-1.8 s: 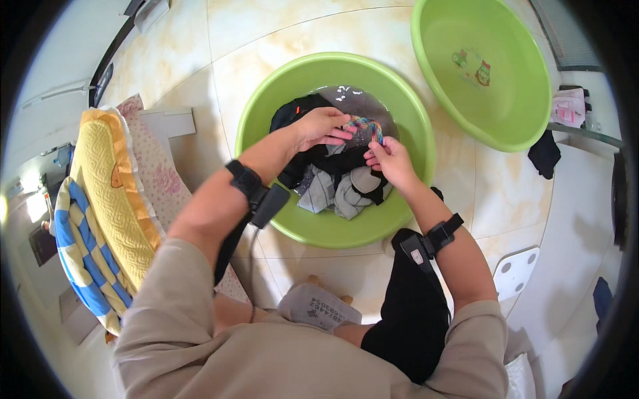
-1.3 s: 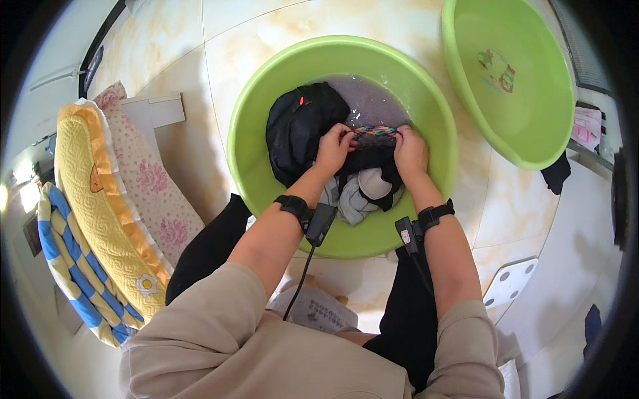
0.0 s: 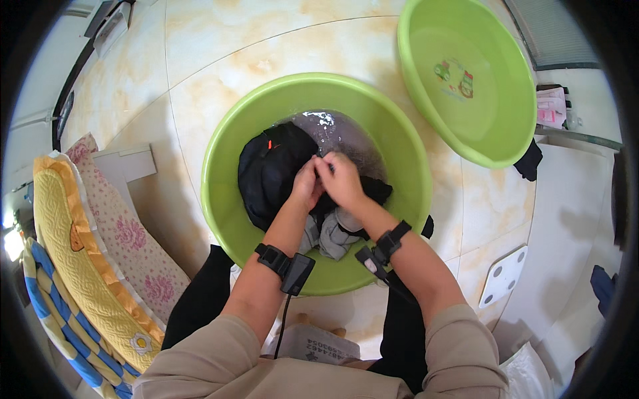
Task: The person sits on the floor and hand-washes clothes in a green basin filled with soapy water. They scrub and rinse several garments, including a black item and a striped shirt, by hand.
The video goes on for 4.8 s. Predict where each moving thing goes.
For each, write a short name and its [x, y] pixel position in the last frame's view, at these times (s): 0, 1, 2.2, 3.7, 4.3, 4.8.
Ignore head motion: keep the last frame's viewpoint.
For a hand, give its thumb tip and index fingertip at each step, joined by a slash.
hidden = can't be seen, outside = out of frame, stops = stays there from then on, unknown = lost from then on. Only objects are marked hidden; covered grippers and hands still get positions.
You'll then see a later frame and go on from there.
gray sock with multicolored stripes: hidden [308, 165] [332, 165] [337, 165] [341, 173] [337, 169]
left hand: [314, 156]/[323, 162] [308, 157]/[319, 165] [312, 153]/[324, 159] [317, 153]/[326, 159] [329, 154]/[338, 167] [315, 158]/[318, 158]
right hand: [319, 163]/[323, 165] [295, 187]/[305, 188] [348, 149]/[351, 153] [356, 144]/[364, 144] [350, 144]/[357, 153] [355, 160]/[360, 154]

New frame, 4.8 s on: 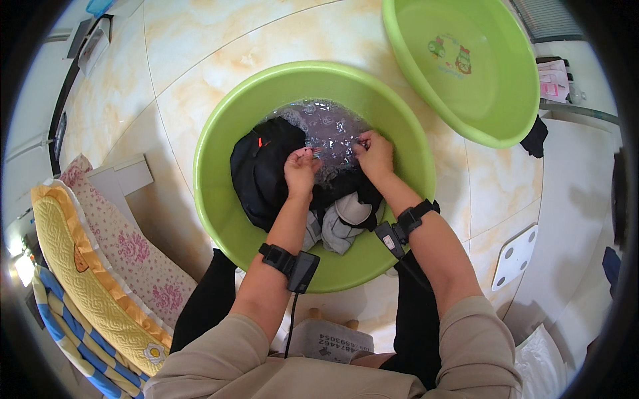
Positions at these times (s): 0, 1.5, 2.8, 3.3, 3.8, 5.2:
gray sock with multicolored stripes: [333, 160] [332, 141] [370, 171] stops
black garment with gray patch: [349, 196] [349, 196] [335, 204] [362, 203] [363, 195] [340, 221]
light gray striped shirt: [332, 232] [332, 232] [332, 232] [332, 232] [313, 203] [296, 146]
left hand: [311, 150]/[314, 149] [297, 147]/[286, 133] [298, 200]/[298, 184] [339, 206]/[349, 192] [325, 224]/[321, 196] [318, 198]/[294, 202]
right hand: [353, 148]/[357, 142] [347, 136]/[362, 120] [368, 185]/[369, 154] [371, 213]/[352, 186] [379, 208]/[364, 190] [353, 212]/[343, 200]

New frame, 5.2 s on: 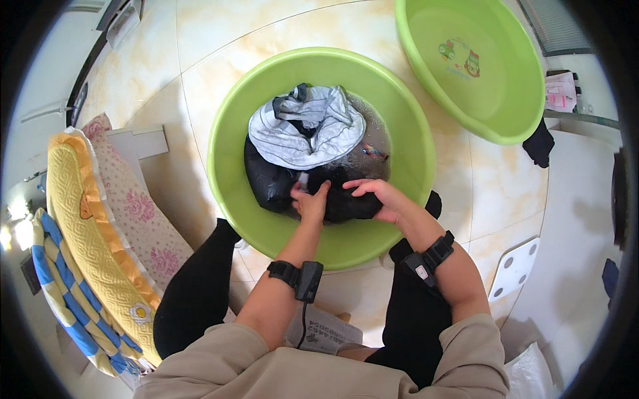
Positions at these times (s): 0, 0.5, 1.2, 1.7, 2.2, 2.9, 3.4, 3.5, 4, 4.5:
black garment with gray patch: [341, 198] [336, 199] [339, 206] [333, 204] [340, 209] [321, 213] [332, 196] [333, 195] [341, 208] [339, 193]
left hand: [323, 181]/[301, 184] [314, 198]/[299, 195] [323, 188]/[333, 189] [316, 183]/[335, 186] [322, 191]/[335, 193] [314, 185]/[329, 186] [297, 195]/[301, 202] [294, 197]/[295, 207] [338, 194]/[361, 193] [314, 195]/[316, 190]
right hand: [355, 194]/[347, 183] [364, 192]/[355, 162] [343, 188]/[351, 183] [327, 201]/[334, 189] [345, 186]/[355, 183] [313, 230]/[324, 224] [357, 177]/[365, 167] [363, 184]/[365, 163] [352, 219]/[374, 197] [364, 194]/[383, 183]

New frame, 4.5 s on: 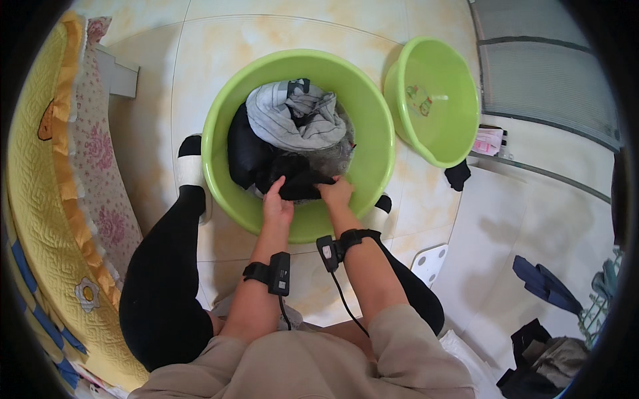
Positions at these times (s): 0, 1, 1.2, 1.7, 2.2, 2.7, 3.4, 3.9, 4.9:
black garment with gray patch: [299, 180] [288, 184] [305, 174] [293, 183] [298, 175] [293, 177] [295, 180] [287, 188] [289, 184]
left hand: [283, 176]/[281, 173] [301, 171]/[305, 179] [301, 173]/[302, 185] [290, 163]/[303, 173] [295, 176]/[283, 185] [276, 173]/[252, 182] [276, 182]/[267, 183] [285, 165]/[299, 173] [285, 169]/[296, 174]
right hand: [318, 185]/[335, 178] [317, 166]/[318, 176] [328, 161]/[338, 159] [297, 197]/[300, 200] [318, 165]/[332, 155] [318, 168]/[328, 171] [324, 172]/[340, 165] [290, 200]/[292, 200] [291, 198]/[294, 199]

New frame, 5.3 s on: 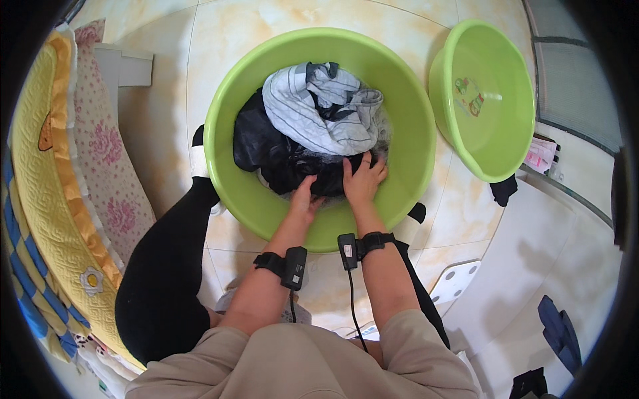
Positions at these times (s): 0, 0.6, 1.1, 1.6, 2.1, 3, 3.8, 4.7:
black garment with gray patch: [321, 175] [298, 185] [310, 181] [306, 201] [318, 179] [328, 186] [318, 176] [302, 177]
left hand: [312, 177]/[314, 176] [301, 172]/[320, 175] [289, 171]/[273, 179] [286, 166]/[304, 169] [287, 169]/[277, 171] [315, 165]/[312, 172] [293, 160]/[288, 163] [284, 152]/[288, 158]
right hand: [347, 159]/[363, 158] [305, 187]/[309, 192] [314, 172]/[336, 159] [306, 196]/[308, 193] [342, 166]/[359, 164] [345, 169]/[354, 171] [349, 161]/[357, 167] [314, 173]/[327, 165]

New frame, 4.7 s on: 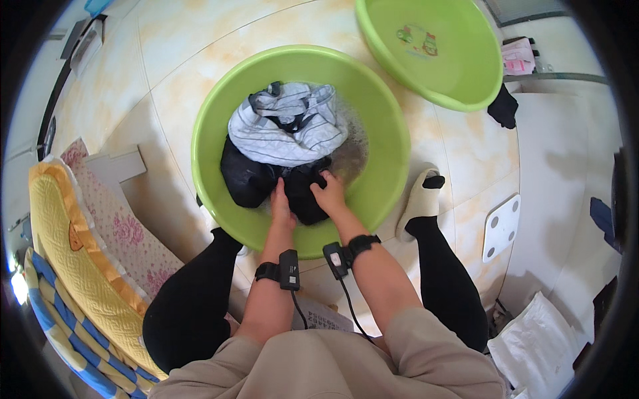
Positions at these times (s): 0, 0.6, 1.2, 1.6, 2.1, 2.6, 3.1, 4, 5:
black garment with gray patch: [305, 192] [313, 201] [299, 195] [307, 197] [314, 186] [305, 207] [320, 186] [305, 203] [294, 210]
left hand: [278, 177]/[287, 180] [304, 181]/[306, 182] [279, 181]/[304, 180] [299, 181]/[307, 180] [283, 185]/[290, 189] [303, 175]/[316, 182] [294, 187]/[294, 194] [295, 180]/[306, 181] [278, 184]/[293, 183]
right hand: [313, 184]/[322, 171] [314, 176]/[326, 178] [296, 201]/[311, 196] [299, 193]/[308, 200] [322, 163]/[342, 154] [297, 210]/[308, 214] [338, 155]/[351, 160] [296, 191]/[307, 196] [294, 212]/[302, 207]

